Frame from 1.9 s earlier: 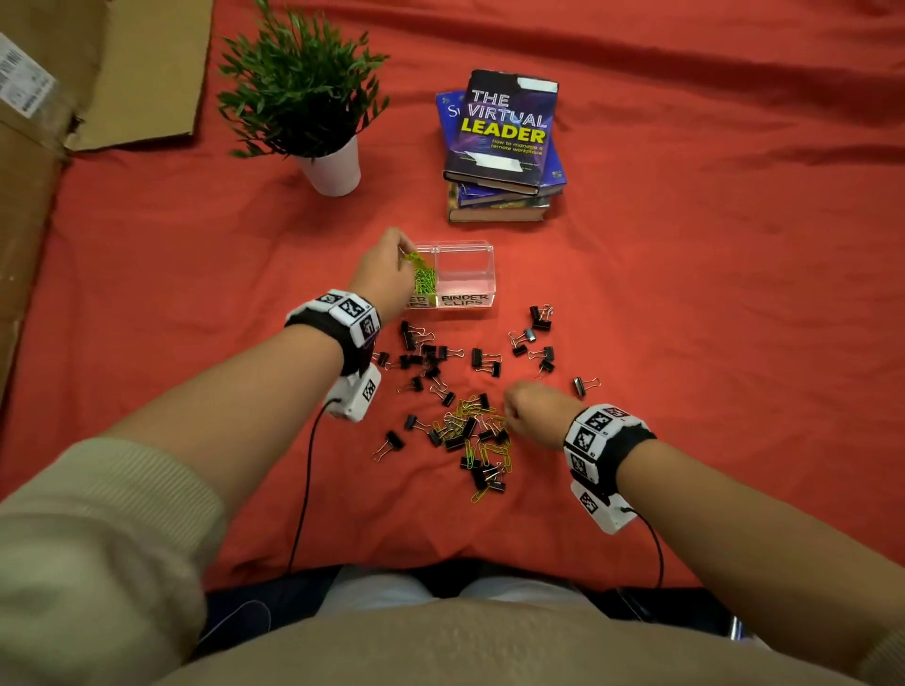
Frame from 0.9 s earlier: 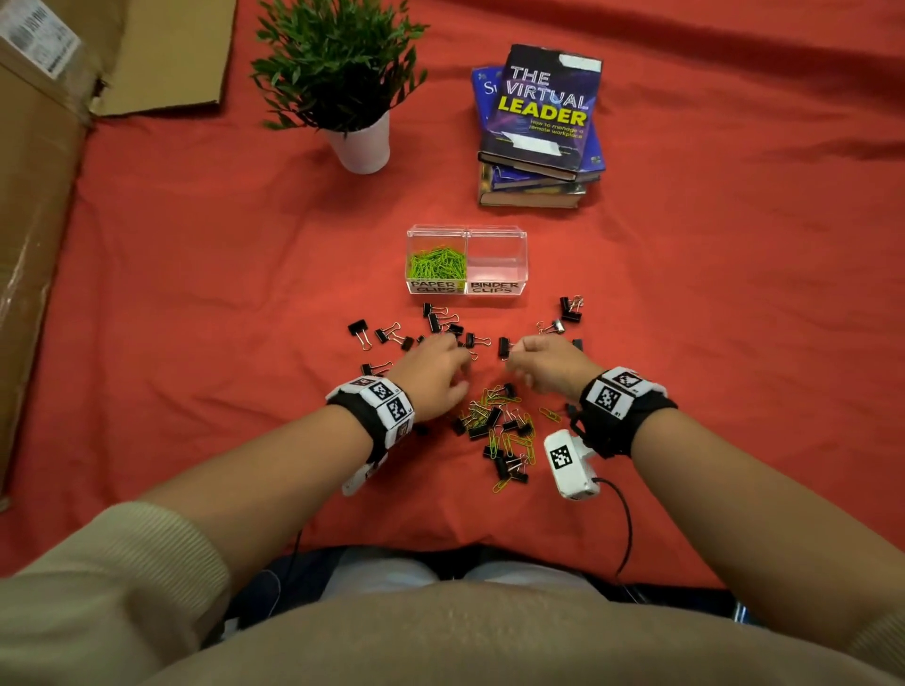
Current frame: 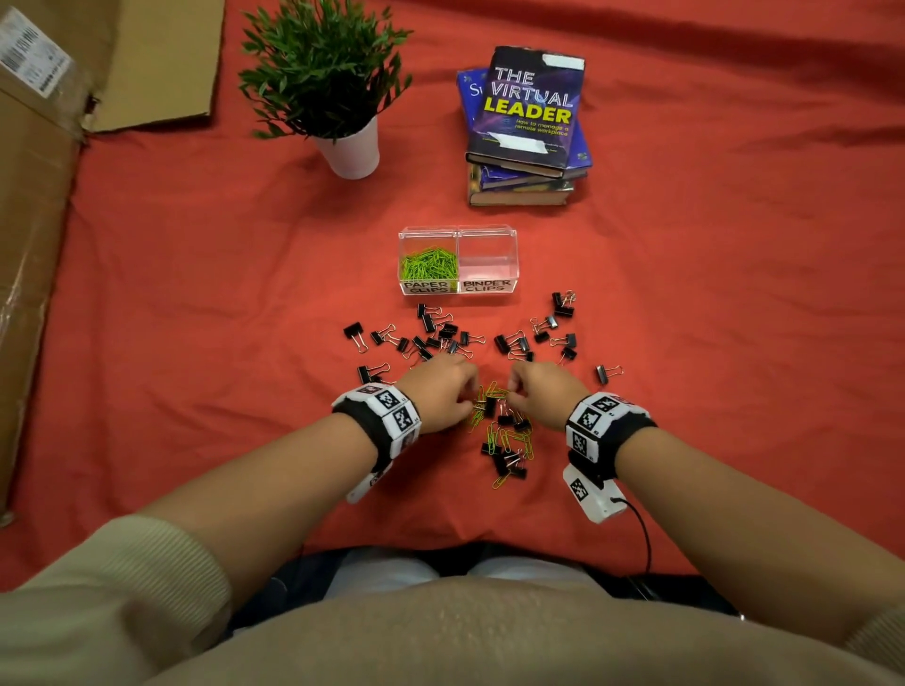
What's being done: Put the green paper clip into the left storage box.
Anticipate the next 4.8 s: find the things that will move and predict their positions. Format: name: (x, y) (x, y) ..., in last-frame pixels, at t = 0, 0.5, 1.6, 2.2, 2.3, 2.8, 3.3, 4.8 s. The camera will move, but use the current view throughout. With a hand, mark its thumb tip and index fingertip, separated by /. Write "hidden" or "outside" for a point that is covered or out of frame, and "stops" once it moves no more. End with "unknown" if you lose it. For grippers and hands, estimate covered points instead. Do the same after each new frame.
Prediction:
left hand: (469, 403)/(472, 391) (472, 380)/(464, 356) (461, 392)/(458, 386) (468, 394)/(464, 401) (464, 409)/(455, 403) (461, 423)/(455, 417) (448, 408)/(442, 412) (484, 406)/(488, 426)
right hand: (511, 397)/(513, 395) (560, 372)/(542, 371) (499, 384)/(499, 379) (502, 401)/(502, 393) (505, 400)/(502, 394) (499, 340)/(499, 345) (424, 257)/(421, 259) (521, 418)/(543, 424)

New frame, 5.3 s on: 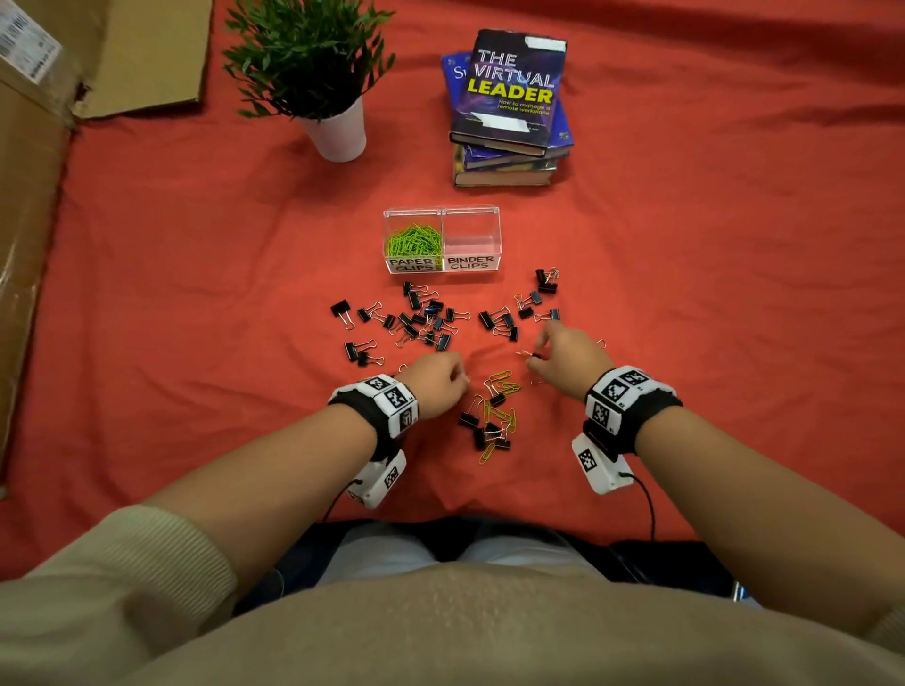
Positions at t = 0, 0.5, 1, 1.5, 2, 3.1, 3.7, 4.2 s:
green paper clip: (501, 378) (513, 370) (527, 361) (516, 372) (505, 382) (508, 385) (532, 378) hidden
left hand: (466, 376)/(461, 383) (456, 354)/(455, 365) (466, 358)/(477, 381) (460, 389)/(450, 377) (463, 412)/(455, 398) (483, 364)/(481, 365) (499, 419)/(471, 429) (481, 436)/(472, 427)
right hand: (529, 361)/(538, 353) (505, 384)/(507, 378) (529, 355)/(513, 361) (489, 382)/(501, 379) (507, 413)/(524, 413) (518, 418)/(515, 415) (539, 375)/(522, 372) (506, 388)/(514, 386)

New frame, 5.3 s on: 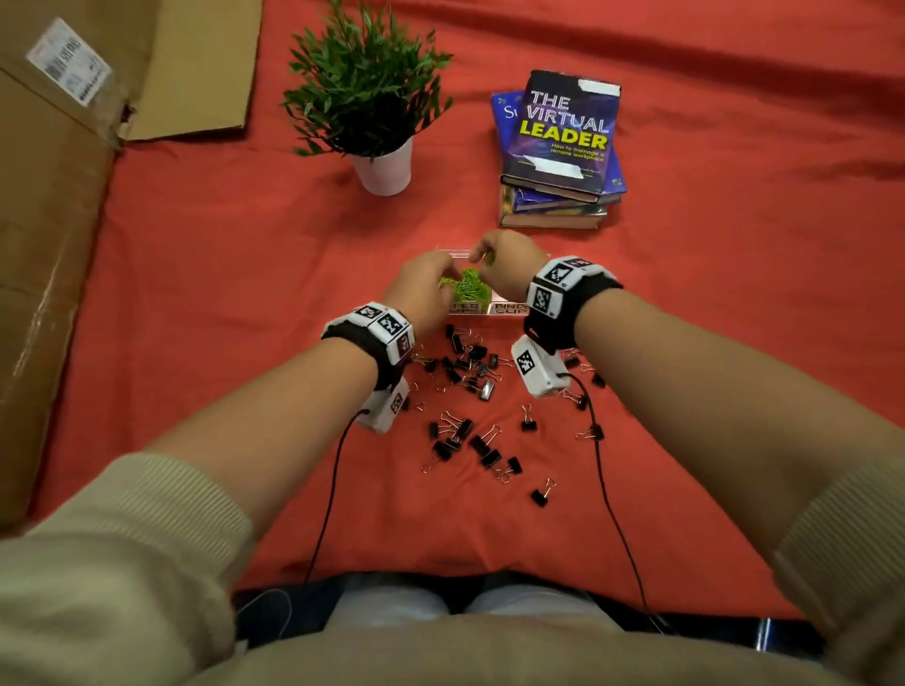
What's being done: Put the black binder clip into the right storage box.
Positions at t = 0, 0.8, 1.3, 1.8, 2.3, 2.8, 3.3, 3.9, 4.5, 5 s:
black binder clip: hidden hidden (488, 372) (489, 359) (504, 282) (506, 283) (506, 283) (506, 283) hidden hidden
left hand: (444, 286)/(458, 278) (429, 334)/(429, 334) (419, 305)/(426, 298) (405, 365)/(404, 351) (430, 371)/(436, 356) (453, 371)/(455, 357) (449, 373)/(454, 364) (479, 357)/(476, 353) (536, 303)/(534, 292) (506, 410)/(502, 384)
right hand: (490, 269)/(474, 265) (471, 381)/(465, 365) (498, 376)/(485, 371) (493, 366)/(486, 364) (514, 304)/(505, 295) (515, 381)/(508, 372) (520, 379)/(507, 368) (572, 263)/(560, 260) (564, 380)/(554, 361) (559, 388)/(553, 375)

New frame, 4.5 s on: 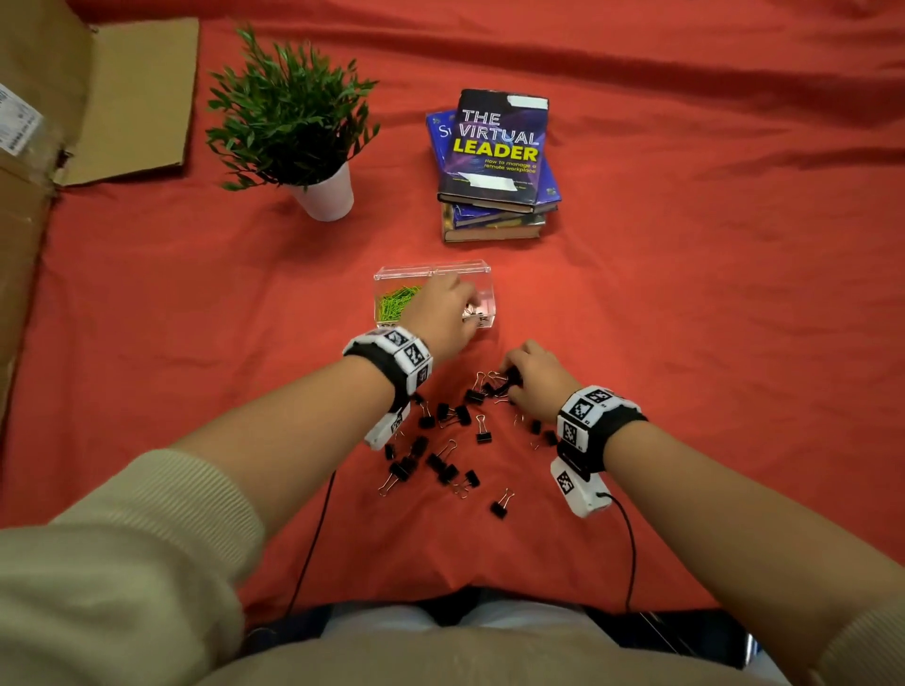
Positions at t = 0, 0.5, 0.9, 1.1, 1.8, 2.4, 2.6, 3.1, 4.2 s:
black binder clip: (513, 376) (510, 381) (480, 293) (462, 299) hidden hidden hidden hidden hidden
black binder clip: hidden hidden hidden hidden (496, 405) (512, 377) (502, 311) hidden hidden
bunch of black binder clips: hidden hidden hidden hidden hidden (532, 427) (532, 427) (532, 427) (509, 371)
left hand: (477, 316)/(475, 305) (459, 425)/(455, 399) (449, 425)/(451, 407) (446, 418)/(452, 408) (467, 323)/(468, 314) (483, 417)/(472, 402) (478, 413)/(470, 400) (465, 401)/(461, 392) (466, 433)/(472, 420)
right hand: (515, 390)/(504, 372) (510, 398)/(503, 386) (478, 310)/(466, 292) (480, 304)/(458, 289) (504, 413)/(488, 396) (506, 390)/(500, 388) (493, 325)/(489, 321) (508, 361)/(497, 345) (508, 375)/(507, 371)

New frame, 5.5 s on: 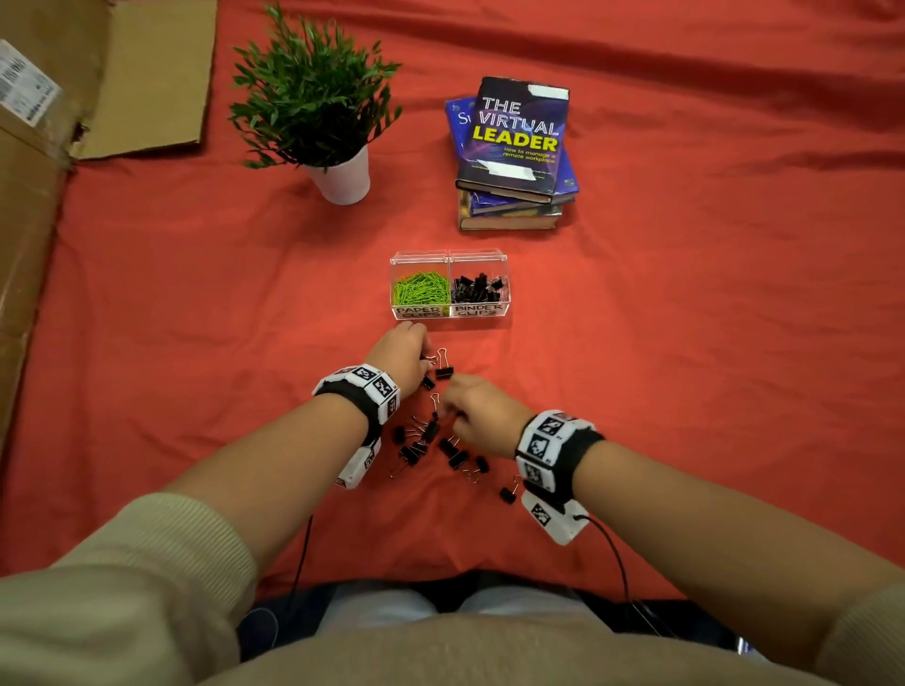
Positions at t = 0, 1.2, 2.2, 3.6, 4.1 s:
left hand: (429, 364)/(428, 349) (467, 289)/(479, 285) (443, 432)/(428, 399) (455, 361)/(448, 355) (495, 272)/(487, 265)
right hand: (464, 422)/(449, 419) (513, 299)/(508, 292) (464, 412)/(454, 395) (483, 294)/(489, 289) (523, 324)/(509, 312)

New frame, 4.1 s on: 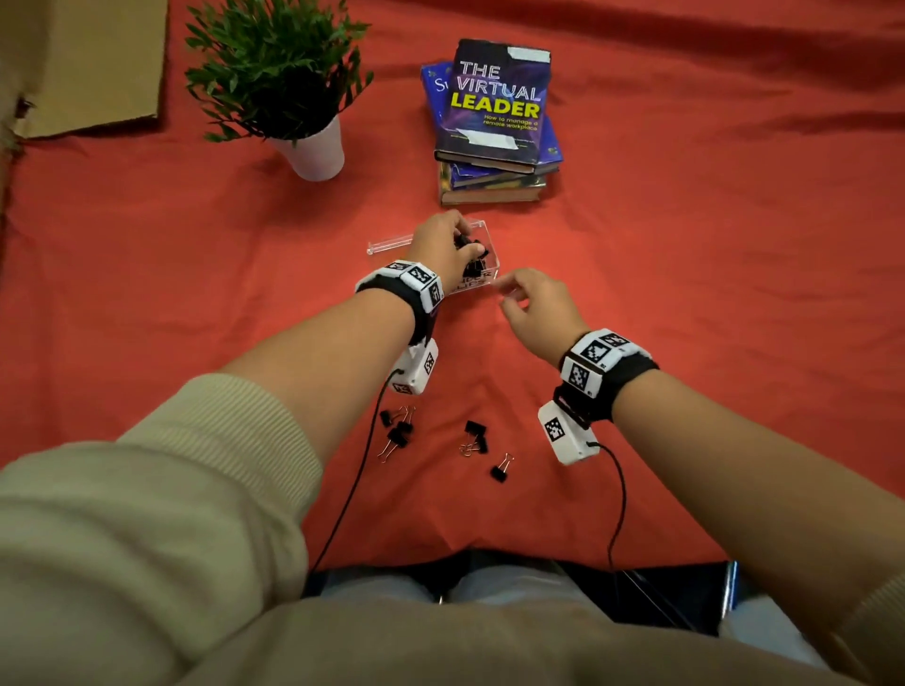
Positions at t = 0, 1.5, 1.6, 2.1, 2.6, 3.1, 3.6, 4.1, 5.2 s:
black binder clip: (499, 472) (499, 472) (499, 472) (499, 472) (497, 472) (470, 372) hidden hidden hidden
black binder clip: (345, 361) (345, 361) (345, 361) (345, 361) (345, 361) (345, 361) (345, 361) (345, 361) (425, 343)
black binder clip: (342, 394) (342, 394) (342, 394) (342, 394) (342, 394) (342, 394) (341, 393) (344, 392) (393, 279)
black binder clip: hidden hidden hidden hidden hidden (355, 399) (354, 400) (451, 292) hidden
pair of black binder clips: (477, 436) (468, 266) (470, 264) hidden hidden hidden hidden hidden hidden
left hand: (478, 247)/(469, 240) (407, 433)/(392, 413) (407, 427)/(395, 413) (446, 272)/(444, 270) (444, 369)/(441, 355) (412, 423)/(403, 411) (333, 394)/(331, 383) (340, 399)/(338, 385) (394, 284)/(394, 272)
right hand: (509, 300)/(494, 288) (465, 277)/(464, 267) (467, 273)/(466, 262) (480, 299)/(474, 282) (510, 475)/(495, 467) (456, 387)/(451, 390) (360, 411)/(370, 390) (438, 298)/(432, 292) (416, 353)/(417, 347)

